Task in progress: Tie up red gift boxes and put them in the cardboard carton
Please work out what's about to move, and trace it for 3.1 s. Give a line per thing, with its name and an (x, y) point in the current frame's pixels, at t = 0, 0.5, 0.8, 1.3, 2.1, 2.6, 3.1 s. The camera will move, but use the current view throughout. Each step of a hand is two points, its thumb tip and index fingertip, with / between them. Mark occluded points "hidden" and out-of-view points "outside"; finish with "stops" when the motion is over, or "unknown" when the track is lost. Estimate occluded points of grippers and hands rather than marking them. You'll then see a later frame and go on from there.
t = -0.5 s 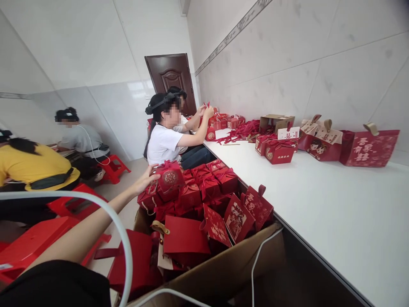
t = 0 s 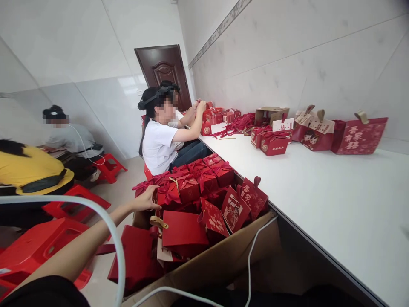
left hand: (161, 206)/(161, 188) (239, 198)/(247, 192) outside unknown

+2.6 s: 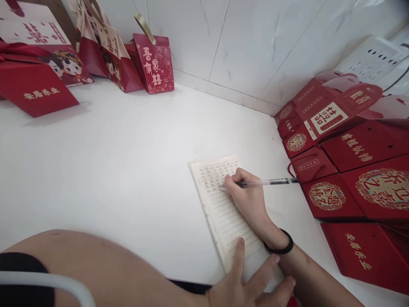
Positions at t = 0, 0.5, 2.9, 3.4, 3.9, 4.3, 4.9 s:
clear pen with black grip: (261, 182) (280, 175) hidden hidden (280, 182) (286, 181) (266, 186)
right hand: (226, 177)/(241, 188) (252, 154)/(244, 162) unknown

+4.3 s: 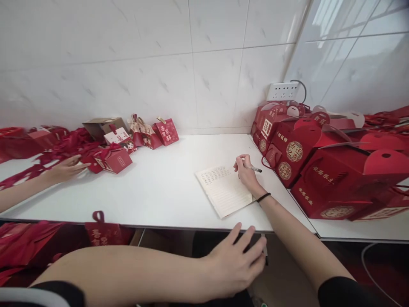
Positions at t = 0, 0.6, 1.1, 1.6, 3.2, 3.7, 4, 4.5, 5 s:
clear pen with black grip: (250, 167) (238, 173) (236, 172) (237, 172) (248, 166) (244, 165) (241, 166) (248, 166) (209, 183)
red ribboned gift box: (117, 159) (117, 159) (117, 159) (117, 159) (117, 159) (117, 159) (127, 168) (132, 168) (173, 204)
left hand: (253, 276)/(265, 254) (269, 255)/(274, 246) (265, 261)/(272, 256) (271, 264)/(273, 257) unknown
right hand: (236, 157)/(237, 160) (216, 170)/(222, 173) (218, 174)/(226, 178) (219, 176)/(227, 178) (230, 158)/(231, 167) (230, 160)/(232, 167) (228, 160)/(231, 166) (230, 159)/(232, 165) (187, 173)/(195, 176)

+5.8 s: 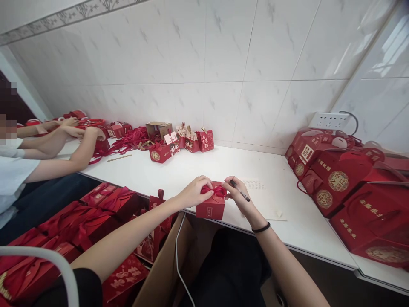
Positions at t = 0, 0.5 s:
right hand: (222, 182)/(226, 183) (232, 180)/(236, 183)

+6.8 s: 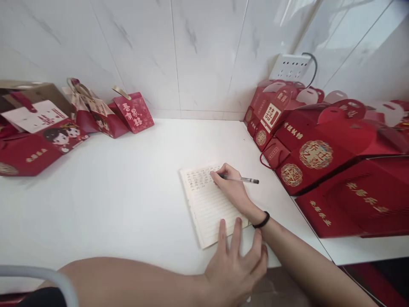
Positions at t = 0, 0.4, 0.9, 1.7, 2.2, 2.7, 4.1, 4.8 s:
clear pen with black grip: (236, 178) (237, 178) (235, 178) (237, 178) (257, 168) (252, 166) (215, 193) (184, 207)
red ribboned gift box: (22, 155) (22, 155) (22, 155) (22, 155) (22, 155) (22, 155) (147, 230) (148, 229)
right hand: (211, 172)/(219, 178) (211, 175)/(222, 183) (212, 180)/(222, 185) (215, 180)/(224, 184) (231, 156)/(236, 169) (233, 155)/(230, 164) (190, 183)/(193, 181) (165, 200)/(170, 193)

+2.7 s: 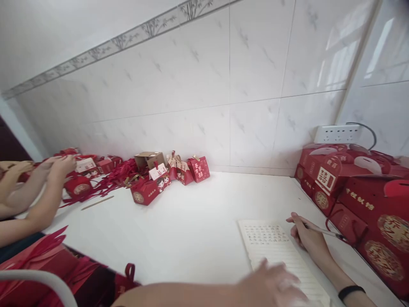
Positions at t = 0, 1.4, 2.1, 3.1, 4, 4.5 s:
clear pen with black grip: (316, 229) (276, 244) (249, 250) (271, 269) outside outside
red ribboned gift box: (144, 191) (215, 266) (217, 266) (220, 271) stops
left hand: outside/(300, 293) (204, 303)/(205, 232) (198, 257)/(194, 253) (190, 284)/(188, 275) (223, 255)/(221, 258) (221, 259)/(220, 260)
right hand: (289, 212)/(287, 221) (255, 228)/(254, 229) (235, 238)/(237, 234) (249, 256)/(255, 251) (248, 282)/(254, 285) (249, 292)/(255, 295)

